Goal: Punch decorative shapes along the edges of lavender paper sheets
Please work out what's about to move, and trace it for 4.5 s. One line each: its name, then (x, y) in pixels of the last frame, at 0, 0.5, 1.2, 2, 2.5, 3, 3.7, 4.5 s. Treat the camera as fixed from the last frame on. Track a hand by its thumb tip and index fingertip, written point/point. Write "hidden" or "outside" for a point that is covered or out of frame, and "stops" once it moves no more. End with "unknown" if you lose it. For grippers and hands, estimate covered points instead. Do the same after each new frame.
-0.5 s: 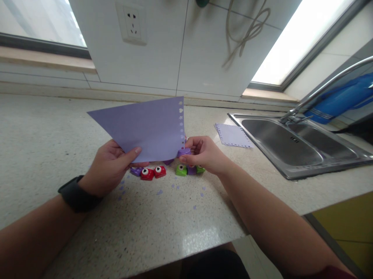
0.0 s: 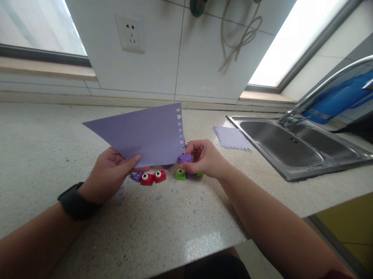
lavender paper sheet with punched edge: (146, 136) (146, 141) (144, 134) (137, 125) (129, 122) (117, 121) (112, 122) (112, 121)
purple craft punch: (185, 159) (186, 160) (190, 150) (188, 142) (188, 140) (186, 143) (183, 151) (182, 167)
left hand: (144, 156)/(139, 145) (147, 158)/(142, 148) (142, 153)/(136, 144) (133, 144)/(132, 135) (129, 141)/(127, 131) (130, 141)/(124, 127) (129, 142)/(125, 132) (131, 143)/(126, 131)
right hand: (178, 170)/(187, 158) (178, 171)/(187, 160) (186, 155)/(189, 149) (189, 139)/(187, 141) (189, 139)/(187, 138) (185, 142)/(184, 143) (184, 145)/(182, 146) (181, 164)/(177, 167)

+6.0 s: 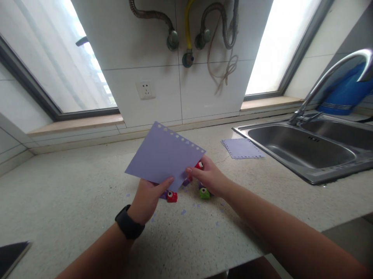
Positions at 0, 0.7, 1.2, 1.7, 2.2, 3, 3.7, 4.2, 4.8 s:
lavender paper sheet with punched edge: (165, 157) (181, 178) (176, 180) (175, 179) stops
red craft punch: (198, 167) (209, 168) (202, 156) (205, 157) (203, 158) (209, 154) (212, 151) (206, 152) (201, 157)
right hand: (185, 169)/(187, 161) (195, 173)/(191, 172) (203, 158)/(199, 149) (203, 167)/(203, 153) (204, 167)/(201, 155) (210, 159)/(202, 151) (214, 151)/(206, 147) (205, 159)/(203, 146) (201, 164)/(202, 154)

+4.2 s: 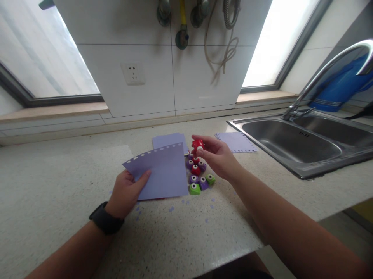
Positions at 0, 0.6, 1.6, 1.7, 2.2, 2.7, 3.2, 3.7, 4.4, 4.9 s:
red craft punch: (198, 146) (192, 151) (189, 156) (189, 156) (189, 156) (190, 158) (191, 160) (191, 159) (192, 162) (193, 165)
right hand: (196, 153)/(195, 139) (191, 159)/(194, 148) (187, 164)/(187, 151) (187, 165)/(186, 153) (187, 165)/(186, 154) (188, 168)/(187, 156) (188, 170)/(187, 158) (188, 170)/(187, 157) (189, 173)/(189, 160) (189, 176)/(193, 164)

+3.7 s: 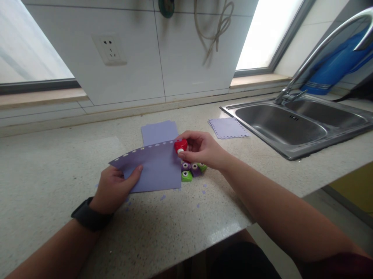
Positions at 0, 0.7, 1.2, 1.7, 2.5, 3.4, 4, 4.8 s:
lavender paper sheet with punched edge: (152, 167) (152, 168) (152, 169) (152, 169) (153, 169) (153, 170) (156, 174) (150, 164)
red craft punch: (181, 146) (182, 149) (183, 151) (184, 152) (185, 152) (186, 155) (189, 160) (188, 146)
left hand: (143, 168)/(130, 180) (142, 169)/(126, 184) (142, 170)/(126, 186) (143, 171)/(130, 184) (143, 171)/(130, 186) (144, 172)/(140, 175) (143, 172)/(147, 169) unknown
right hand: (177, 157)/(176, 144) (178, 160)/(178, 147) (178, 163)/(183, 151) (179, 163)/(184, 151) (180, 165)/(184, 151) (180, 166)/(187, 152) (184, 173)/(189, 160) (186, 156)/(186, 143)

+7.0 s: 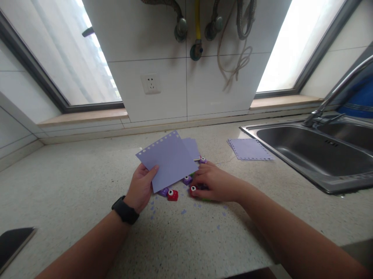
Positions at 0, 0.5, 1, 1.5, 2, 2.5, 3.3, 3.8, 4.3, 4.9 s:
lavender paper sheet with punched edge: (168, 161) (168, 161) (166, 161) (168, 162) (169, 163) (172, 168) (173, 171) (174, 172) (173, 172) (176, 174)
purple craft punch: (186, 180) (186, 180) (186, 180) (186, 180) (188, 184) (199, 155) (201, 154) (200, 155) (201, 158) (204, 161)
left hand: (160, 165)/(157, 158) (159, 164)/(157, 157) (155, 162)/(154, 157) (155, 162)/(155, 157) (156, 163)/(157, 158) (159, 165)/(159, 160) (161, 168)/(161, 162) (163, 169)/(161, 162) (164, 171)/(161, 163) (168, 173)/(164, 165)
right hand: (192, 195)/(191, 192) (203, 169)/(199, 170) (200, 166)/(196, 165) (189, 183)/(190, 181) (192, 182)/(191, 178) (200, 156)/(203, 153) (200, 157)/(205, 152) (203, 154)/(205, 153) (200, 159)/(202, 152) (203, 167)/(203, 156)

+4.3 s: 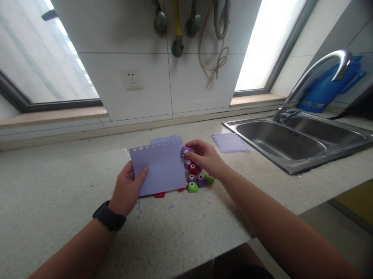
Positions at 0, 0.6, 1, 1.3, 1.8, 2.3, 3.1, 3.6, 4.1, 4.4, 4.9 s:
purple craft punch: (186, 153) (188, 155) (188, 156) (188, 157) (188, 157) (188, 157) (190, 160) stops
right hand: (185, 153)/(186, 147) (187, 160)/(188, 150) (187, 162)/(186, 152) (186, 162)/(186, 153) (186, 163)/(185, 154) (186, 163)/(186, 155) (187, 165)/(189, 157) stops

